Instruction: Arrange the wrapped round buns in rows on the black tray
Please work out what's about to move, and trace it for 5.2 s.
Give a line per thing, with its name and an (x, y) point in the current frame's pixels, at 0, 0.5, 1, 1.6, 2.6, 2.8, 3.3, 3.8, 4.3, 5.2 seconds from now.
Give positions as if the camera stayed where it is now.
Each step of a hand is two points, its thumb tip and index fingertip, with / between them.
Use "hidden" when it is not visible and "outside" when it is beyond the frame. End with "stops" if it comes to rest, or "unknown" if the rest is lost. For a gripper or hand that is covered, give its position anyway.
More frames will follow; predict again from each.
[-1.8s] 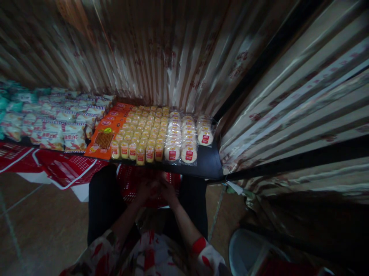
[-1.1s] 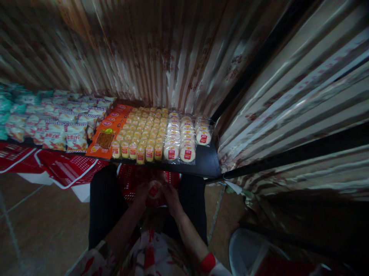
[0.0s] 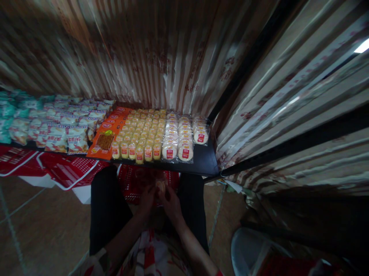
wrapped round white bun with red label: (160, 188) (157, 189) (161, 189) (176, 185) (191, 183) (193, 183) (200, 177) (203, 174) (205, 171) (208, 159)
left hand: (155, 188)/(155, 187) (154, 184)/(159, 184) (158, 183)/(163, 186) (172, 185)/(174, 183) (183, 184)/(184, 182) (186, 184)/(185, 180) (193, 179)/(194, 174) (196, 178)/(198, 170) (197, 175)/(197, 167) (205, 160)/(205, 158)
right hand: (161, 191)/(162, 185) (158, 196)/(159, 186) (159, 200)/(162, 189) (182, 191)/(180, 182) (201, 186)/(197, 181) (203, 185)/(199, 181) (208, 181)/(206, 177) (209, 179)/(210, 174) (210, 177)/(214, 171) (209, 166)/(217, 160)

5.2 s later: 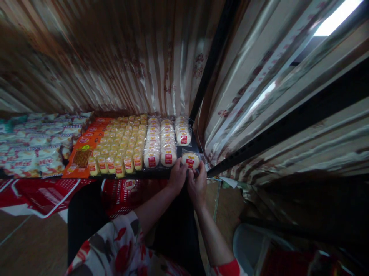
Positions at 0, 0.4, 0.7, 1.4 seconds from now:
wrapped round white bun with red label: (190, 161) (191, 156) (190, 151) (186, 146)
left hand: (186, 164)/(187, 160) (188, 160)/(189, 155) (189, 156)/(190, 151) (190, 153)/(194, 153)
right hand: (191, 169)/(200, 161) (192, 163)/(200, 155) (191, 158)/(200, 150) (190, 152)/(194, 145)

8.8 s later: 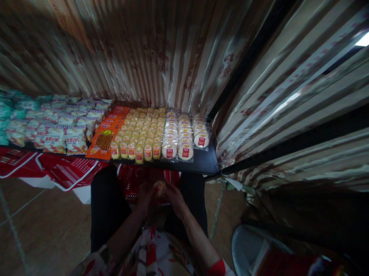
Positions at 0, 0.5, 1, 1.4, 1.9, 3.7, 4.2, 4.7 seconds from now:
wrapped round white bun with red label: (159, 188) (156, 185) (158, 185) (168, 184) (177, 183) (207, 157) (206, 151) (204, 148)
right hand: (164, 186)/(162, 182) (157, 192)/(157, 187) (161, 192)/(160, 189) (170, 191)/(168, 190) (184, 189)/(179, 188) unknown

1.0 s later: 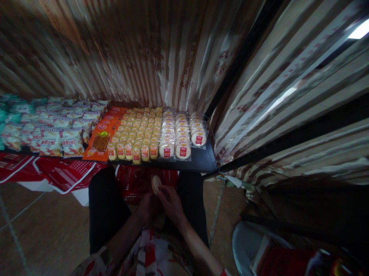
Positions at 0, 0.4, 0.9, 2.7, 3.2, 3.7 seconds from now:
wrapped round white bun with red label: (156, 185) (165, 183) (175, 183) (205, 155) (204, 149) (201, 146)
left hand: (158, 191)/(162, 191) (165, 188)/(164, 185) (173, 186)/(167, 184) (197, 163)/(199, 157) (202, 159)/(204, 154) (202, 155)/(204, 152)
right hand: (159, 192)/(158, 189) (168, 190)/(166, 189) (182, 188)/(177, 187) unknown

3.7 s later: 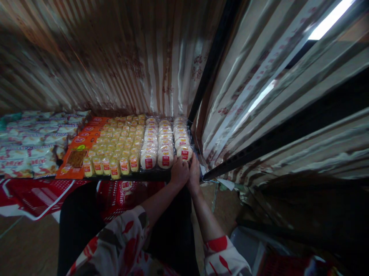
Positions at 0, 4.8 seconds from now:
left hand: (185, 162)/(187, 159) (134, 194)/(135, 196)
right hand: (187, 163)/(192, 153) (144, 196)/(142, 189)

